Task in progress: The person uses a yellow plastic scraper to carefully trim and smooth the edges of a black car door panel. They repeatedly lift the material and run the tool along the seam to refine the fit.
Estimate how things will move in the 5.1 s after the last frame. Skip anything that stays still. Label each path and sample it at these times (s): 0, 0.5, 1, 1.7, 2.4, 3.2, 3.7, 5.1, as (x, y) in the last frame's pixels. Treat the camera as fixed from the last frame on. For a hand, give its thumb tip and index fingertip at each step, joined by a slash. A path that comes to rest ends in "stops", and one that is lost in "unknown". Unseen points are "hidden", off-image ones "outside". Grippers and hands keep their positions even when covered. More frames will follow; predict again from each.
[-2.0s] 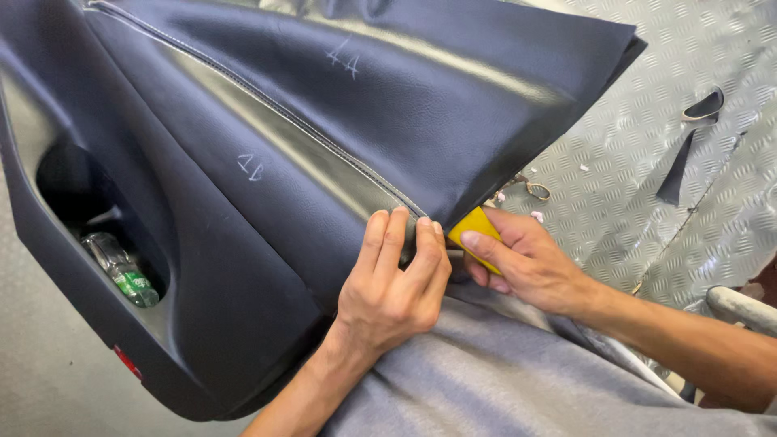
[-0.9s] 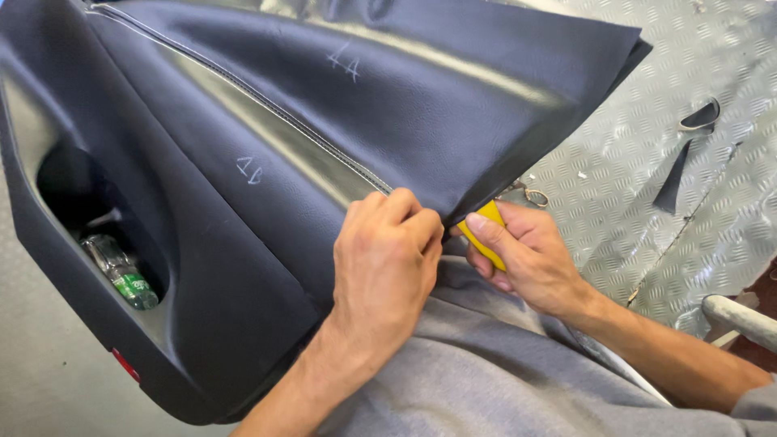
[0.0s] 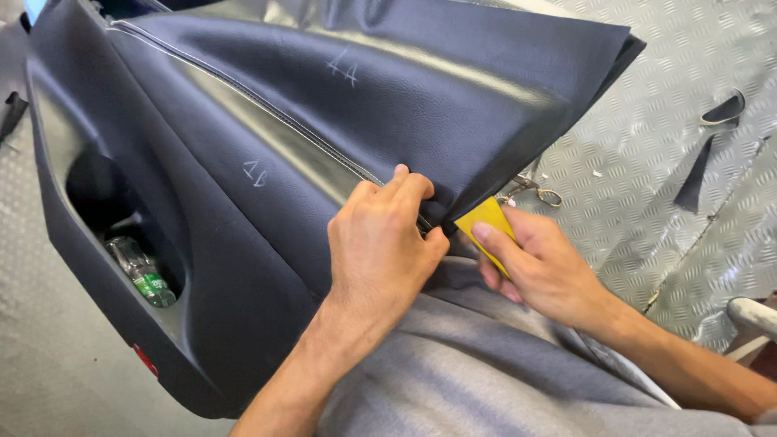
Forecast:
yellow plastic scraper: (488, 231) (474, 227) (472, 230) (484, 236) (511, 219) (475, 232) (471, 225) (471, 224)
black leather-covered car door panel: (291, 159) (293, 158) (290, 163) (302, 137) (344, 112) (302, 154) (298, 159) (295, 134)
left hand: (431, 227)/(427, 193) (433, 229)/(419, 213) (314, 172)/(292, 167) (169, 76)/(136, 65) (93, 148)/(88, 166) outside outside/(160, 2) (431, 222)/(427, 198)
right hand: (477, 225)/(472, 248) (467, 235)/(469, 254) (465, 232)/(455, 248) (478, 236)/(465, 250) (503, 218)/(494, 224) (471, 234)/(459, 250) (462, 228)/(454, 245) (464, 231)/(461, 248)

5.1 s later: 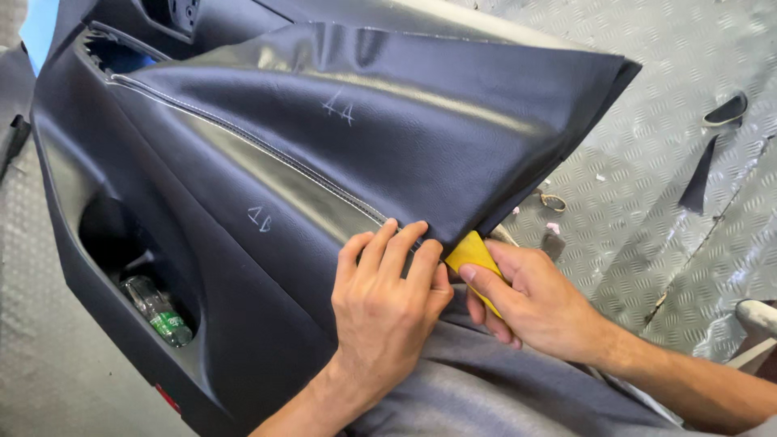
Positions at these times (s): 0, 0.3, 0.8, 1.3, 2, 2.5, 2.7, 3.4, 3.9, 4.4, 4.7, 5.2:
yellow plastic scraper: (475, 262) (473, 261) (473, 255) (472, 252) (482, 270) (468, 260) (463, 259) (492, 255) (464, 260) stops
black leather-covered car door panel: (293, 188) (293, 193) (288, 189) (282, 193) (283, 193) (284, 189) (278, 183) (313, 155) (302, 171) (291, 188) (284, 181) (285, 188)
left hand: (433, 268)/(426, 246) (434, 268)/(428, 246) (443, 264)/(417, 239) (429, 258)/(409, 257) (432, 258)/(415, 254) (435, 263)/(413, 239) (155, 171)/(142, 171) (122, 50)/(126, 58) unknown
right hand: (467, 271)/(466, 287) (463, 273)/(464, 288) (462, 262)/(457, 275) (470, 255)/(461, 269) (479, 277)/(482, 294) (464, 269)/(463, 279) (468, 268)/(467, 277) (489, 260)/(485, 258) (461, 262)/(453, 273) (446, 254)/(447, 276) (448, 256)/(445, 276) (457, 255)/(449, 272)

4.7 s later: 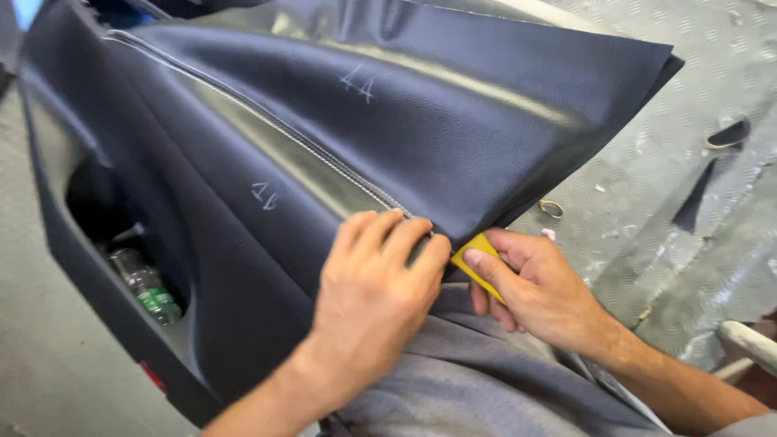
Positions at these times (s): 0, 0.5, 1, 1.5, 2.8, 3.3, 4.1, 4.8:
yellow plastic scraper: (480, 261) (479, 259) (478, 261) (477, 262) (488, 253) (545, 272) (477, 276) (467, 292)
left hand: (432, 281)/(431, 246) (431, 295)/(440, 262) (435, 304)/(439, 277) (432, 303)/(438, 278) (436, 300)/(434, 283) (430, 293)/(429, 279) (429, 302)/(433, 280) (433, 299)/(440, 280)
right hand: (469, 257)/(463, 277) (477, 256)/(466, 273) (476, 257)/(468, 277) (473, 258)/(475, 282) (496, 251)/(486, 266) (551, 276)/(545, 288) (483, 279)/(465, 281) (458, 281)/(451, 286)

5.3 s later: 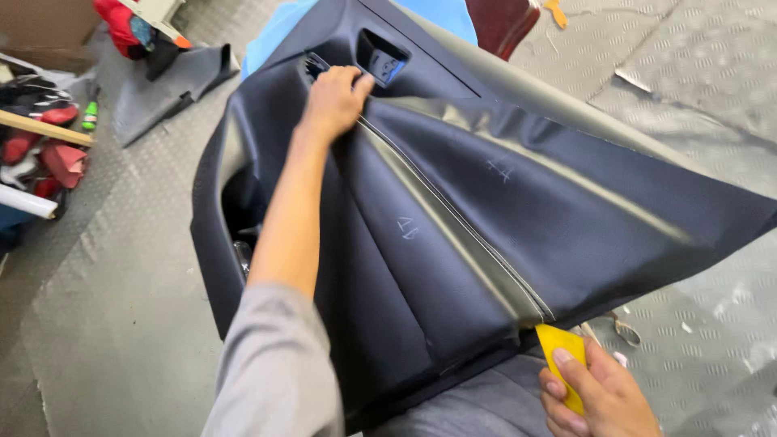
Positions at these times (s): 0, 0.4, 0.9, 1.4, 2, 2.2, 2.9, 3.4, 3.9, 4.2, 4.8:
yellow plastic scraper: (563, 359) (558, 347) (565, 337) (548, 363) (573, 384) (583, 384) (571, 351) (559, 338) (577, 348) (570, 346) (593, 335)
black leather-covered car door panel: (437, 200) (421, 210) (422, 211) (449, 205) (445, 211) (444, 209) (446, 209) (442, 205) (427, 205) (407, 215) (413, 220)
left hand: (369, 76)/(355, 74) (358, 67)/(349, 79) (360, 71)/(347, 80) (538, 342)/(547, 297) (535, 323)/(540, 306) (534, 322)/(538, 305) (535, 325)/(539, 309) (542, 330)/(547, 306) (377, 76)/(357, 88) (375, 63)/(355, 85) (380, 68)/(358, 88)
right hand: (552, 351)/(543, 339) (550, 341)/(552, 349) (551, 321)/(550, 330) (553, 333)/(529, 330) (568, 352)/(550, 359) (577, 358)/(560, 361) (571, 348)/(555, 330) (557, 342)/(552, 344) (570, 339)/(560, 329) (571, 343)/(552, 334) (587, 336)/(567, 334)

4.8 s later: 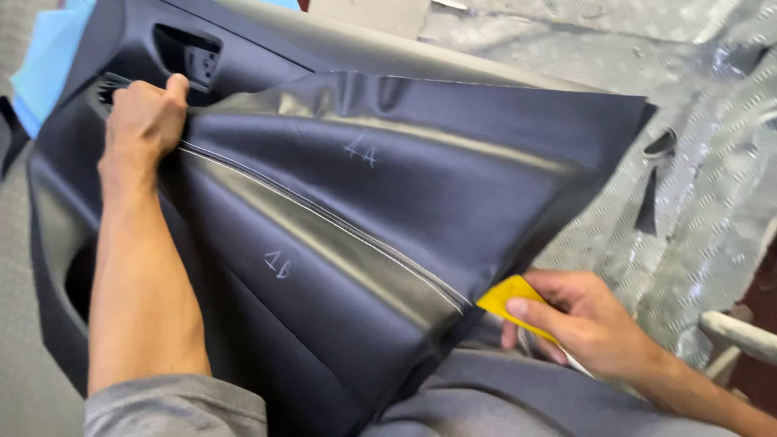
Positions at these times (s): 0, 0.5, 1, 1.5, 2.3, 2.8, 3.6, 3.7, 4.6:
yellow plastic scraper: (516, 303) (514, 304) (525, 302) (530, 341) (550, 311) (520, 294) (519, 293) (511, 288) (505, 286)
black leather-covered car door panel: (313, 228) (290, 219) (296, 229) (348, 216) (352, 208) (338, 218) (317, 225) (304, 224) (299, 222)
left hand: (177, 78)/(167, 108) (179, 69)/(171, 98) (208, 63)/(191, 48) (527, 302)/(520, 287) (517, 291)/(523, 276) (388, 109)/(388, 82) (210, 74)/(199, 92) (212, 75)/(194, 89) (213, 76)/(188, 85)
right hand: (510, 309)/(493, 310) (514, 307)/(500, 316) (512, 315)/(498, 309) (515, 353)/(494, 329) (526, 312)/(522, 326) (511, 304)/(501, 309) (510, 306)/(502, 302) (503, 302)/(494, 306) (493, 297)/(482, 305)

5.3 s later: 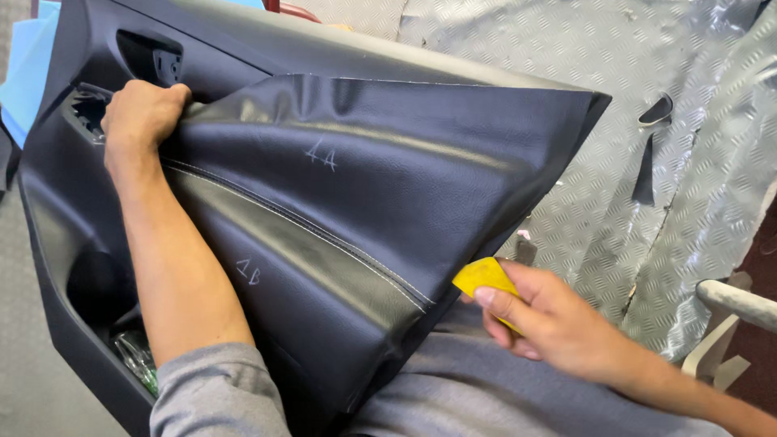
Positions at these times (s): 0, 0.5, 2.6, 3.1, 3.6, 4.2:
yellow plastic scraper: (488, 286) (489, 286) (472, 298) (464, 293) (464, 301) (465, 294)
left hand: (184, 95)/(159, 107) (400, 132)/(375, 61) (443, 118)/(429, 59) unknown
right hand: (483, 296)/(473, 306) (484, 294)/(471, 300) (470, 308)/(465, 323) (455, 301)/(444, 314) (441, 306)/(446, 323) (443, 304)/(453, 331)

